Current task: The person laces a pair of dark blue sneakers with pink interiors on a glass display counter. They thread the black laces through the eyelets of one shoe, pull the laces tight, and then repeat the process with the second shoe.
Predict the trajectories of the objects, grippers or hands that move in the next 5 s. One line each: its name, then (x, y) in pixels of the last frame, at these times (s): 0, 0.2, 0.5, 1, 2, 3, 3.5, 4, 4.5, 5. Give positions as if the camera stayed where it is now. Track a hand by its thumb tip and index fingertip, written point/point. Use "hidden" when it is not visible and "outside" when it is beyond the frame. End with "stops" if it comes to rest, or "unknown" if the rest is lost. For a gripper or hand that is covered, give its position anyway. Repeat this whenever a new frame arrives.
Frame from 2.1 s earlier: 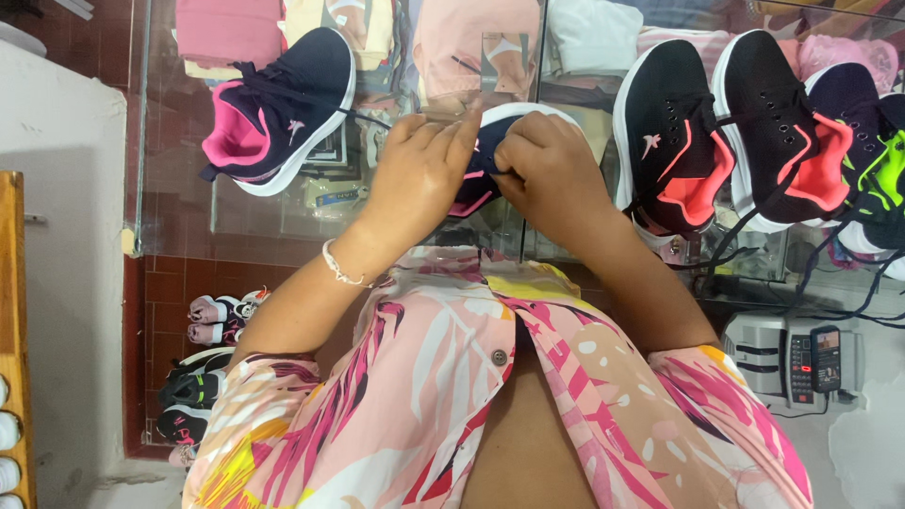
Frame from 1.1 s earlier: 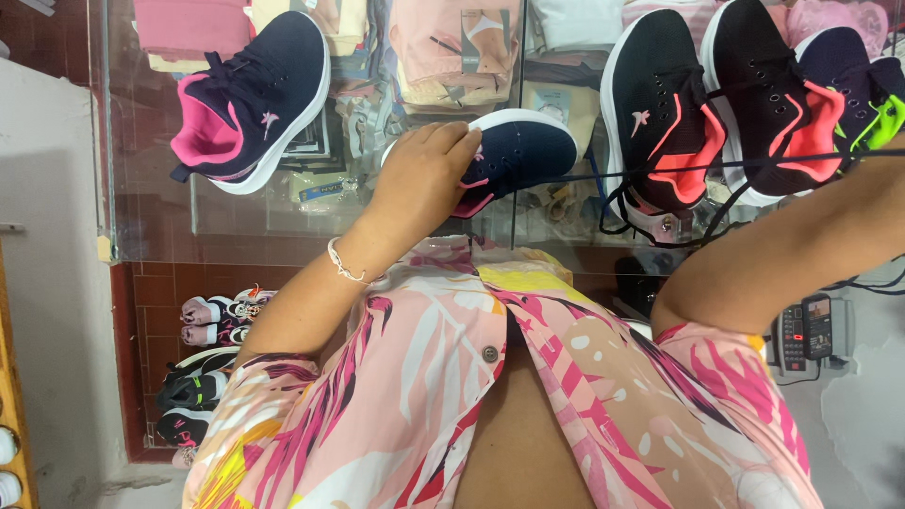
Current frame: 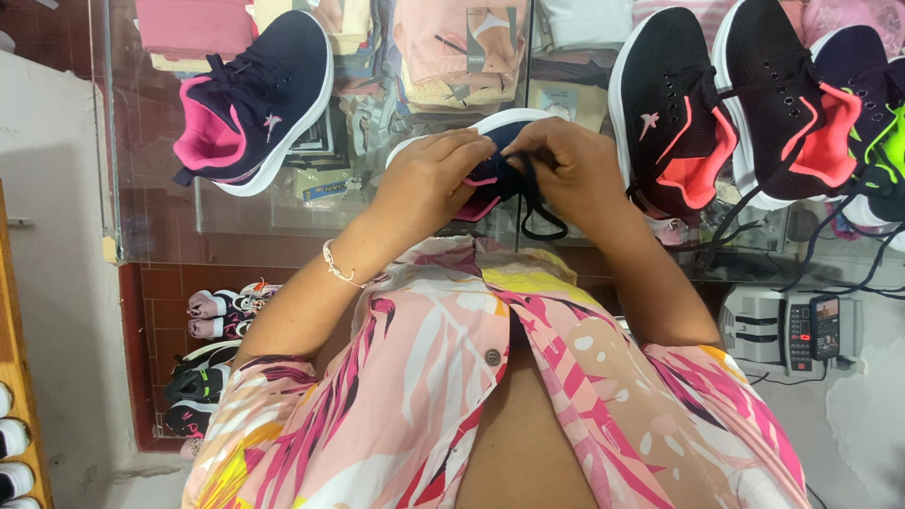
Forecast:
navy sneaker with pink lining: (488, 163) (486, 162) (480, 140) (455, 109) (461, 107) (436, 105) (453, 87) (453, 118) stops
dark shoelace: (530, 198) (529, 197) (480, 155) (473, 201) (473, 181) (441, 99) (465, 131) (562, 159) (500, 122) (491, 105)
left hand: (470, 173)/(493, 150) (473, 170)/(499, 149) (463, 141)/(477, 121) (415, 118)/(426, 89) (443, 125)/(438, 111) (370, 85)/(393, 36) (403, 111)/(412, 51) (414, 120)/(427, 73) (438, 133)/(457, 126) (445, 138)/(465, 122)
right hand: (517, 149)/(514, 142) (518, 145)/(515, 131) (496, 152)/(494, 146) (558, 277)/(563, 279) (468, 141)/(483, 144) (457, 121)/(464, 126) (508, 187)/(494, 174) (720, 284)/(714, 273) (500, 132)/(506, 120) (482, 126)/(487, 121)

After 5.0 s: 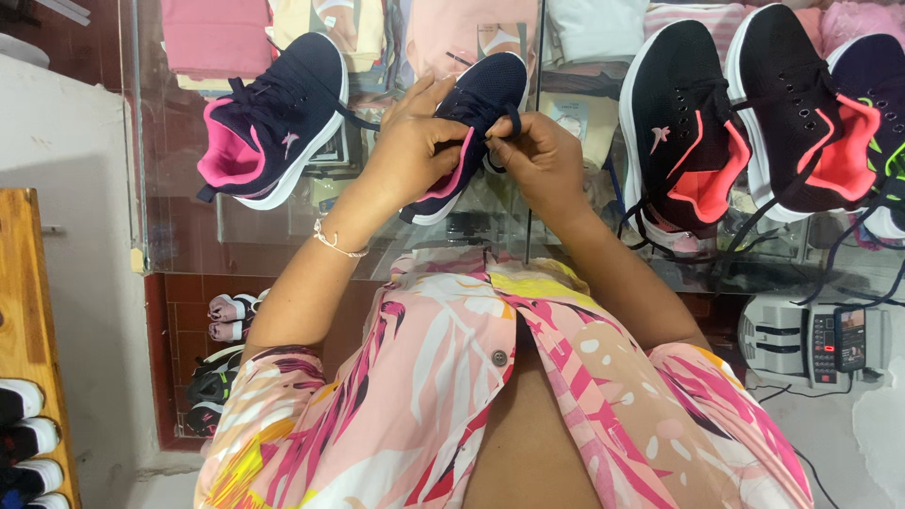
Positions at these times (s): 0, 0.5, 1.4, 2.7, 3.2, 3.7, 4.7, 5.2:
navy sneaker with pink lining: (467, 127) (468, 129) (463, 143) (492, 160) (490, 159) (492, 163) (488, 164) (495, 169)
dark shoelace: (502, 120) (492, 122) (455, 140) (455, 140) (493, 163) (495, 176) (493, 180) (631, 151)
left hand: (458, 150)/(477, 135) (457, 150)/(474, 140) (401, 167)/(404, 169) (480, 171)/(472, 177) (500, 201)/(493, 193) (500, 209)/(494, 205) (490, 202)/(481, 194) (492, 211)/(482, 201)
right hand: (493, 139)/(498, 134) (486, 146)/(487, 142) (513, 117)/(521, 59) (529, 172)/(522, 158) (505, 192)/(496, 173) (508, 196)/(502, 194) (506, 199)/(508, 172) (804, 98)/(816, 64)

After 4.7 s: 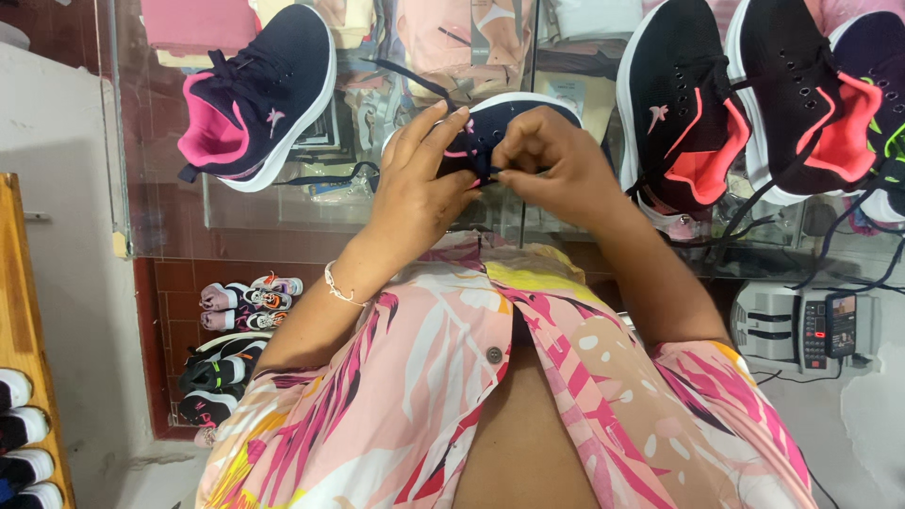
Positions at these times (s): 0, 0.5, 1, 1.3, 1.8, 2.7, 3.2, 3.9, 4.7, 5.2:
navy sneaker with pink lining: (481, 146) (488, 150) (492, 154) (484, 164) (474, 176) (466, 170) (464, 174) (482, 139) stops
dark shoelace: (486, 161) (629, 128) (637, 129) (565, 218) (501, 195) (489, 217) (494, 144) (507, 151) (523, 166) (521, 172)
left hand: (483, 186)/(474, 177) (486, 195)/(475, 185) (456, 163)/(471, 135) (447, 163)/(461, 145) (463, 170)/(459, 163) (449, 138)/(465, 130) (453, 147)/(473, 137) (469, 190)/(453, 168) (430, 126)/(443, 118) (460, 163)/(470, 161)
right hand: (500, 182)/(502, 154) (809, 72)/(823, 34) outside/(870, 71) (559, 117)/(564, 117) (484, 146)/(488, 144) (464, 135)/(468, 144) (494, 135)/(500, 147) (524, 199)/(524, 182) (614, 259)/(587, 257) (595, 271)/(580, 265)

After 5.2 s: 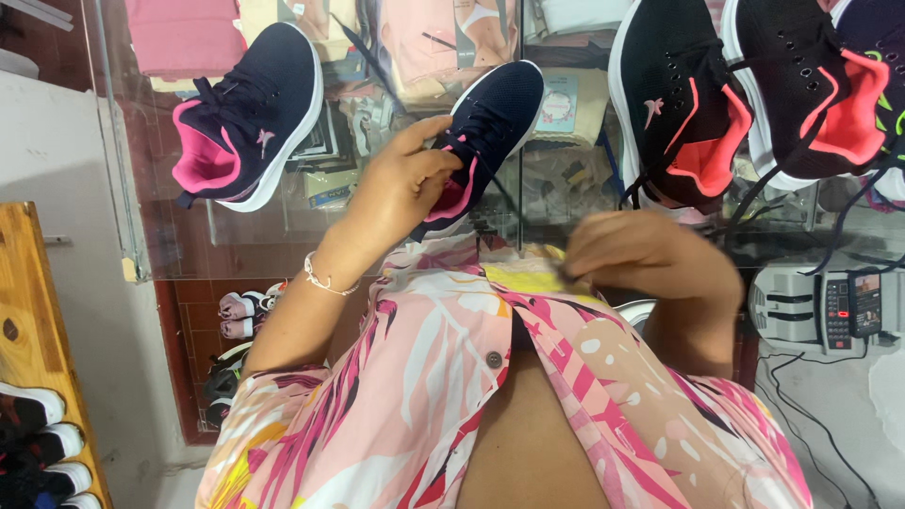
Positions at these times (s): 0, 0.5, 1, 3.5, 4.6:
navy sneaker with pink lining: (474, 144) (469, 143) (468, 135) (456, 152) (449, 153)
dark shoelace: (498, 184) (468, 157) (467, 219) (471, 113) (566, 179)
left hand: (447, 170)/(456, 168) (447, 162)/(450, 137) (464, 172)/(475, 162) (413, 149)/(434, 134) (419, 163)/(428, 153)
right hand: (584, 276)/(568, 270) (478, 202)/(484, 174) (501, 142)/(507, 133) (517, 2)/(516, 12) (759, 135)/(746, 100)

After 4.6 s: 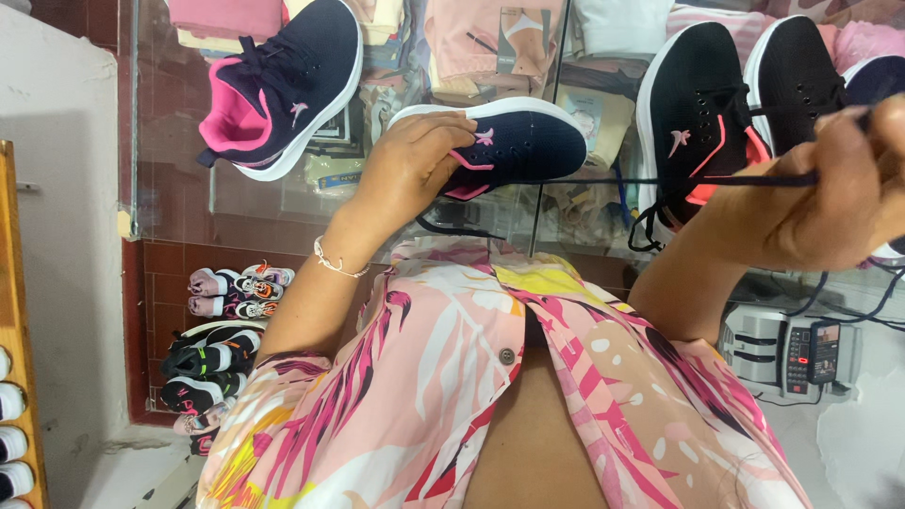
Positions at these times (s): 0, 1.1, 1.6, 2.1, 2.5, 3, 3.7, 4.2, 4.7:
navy sneaker with pink lining: (491, 146) (478, 149) (470, 131) (494, 97) (479, 89) (502, 57) (482, 106) stops
dark shoelace: (622, 181) (499, 173) (471, 169) (486, 96) (463, 159) (474, 137) (565, 104) (567, 74) (528, 84)
left hand: (459, 152)/(470, 142) (465, 141)/(481, 124) (461, 105)/(472, 89) (447, 94)/(463, 65) (424, 89)/(439, 63) (435, 98)/(445, 71) (431, 114)/(452, 102) (436, 127)/(478, 115) (457, 127)/(482, 118)
right hand: (824, 160)/(814, 127) (510, 132)/(511, 123) (451, 130)/(490, 115) (474, 134)/(491, 154) (501, 220)/(497, 219) (490, 178)/(493, 168) (681, 162)/(652, 170) (560, 149)/(580, 128) (505, 117)/(508, 123)

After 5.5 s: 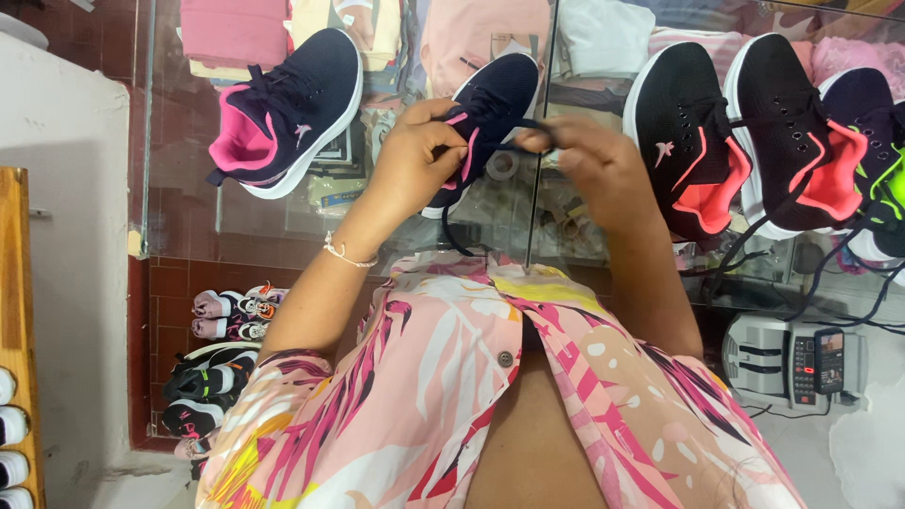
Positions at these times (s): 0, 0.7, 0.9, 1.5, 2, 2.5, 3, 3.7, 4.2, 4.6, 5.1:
dark shoelace: (506, 137) (454, 133) (452, 135) (473, 132) (470, 130) (484, 102) (475, 122) (470, 116) (472, 125) (462, 115) (460, 106)
left hand: (461, 149)/(467, 146) (372, 111)/(369, 112) (306, 84)/(308, 87) (443, 158)/(461, 112) (451, 133)/(470, 129) (461, 116)/(480, 97) (473, 123)/(464, 114) (489, 122)/(455, 137) (459, 123)/(468, 125) (455, 132)/(460, 125) (468, 147)/(452, 143)
right hand: (561, 144)/(537, 127) (481, 203)/(494, 206) (523, 189)/(532, 195) (482, 163)/(495, 118) (505, 190)/(488, 150) (505, 73)/(496, 68) (479, 143)/(492, 135) (476, 137)/(483, 135) (456, 164)/(443, 173) (445, 154)/(441, 160) (460, 74)/(449, 59)

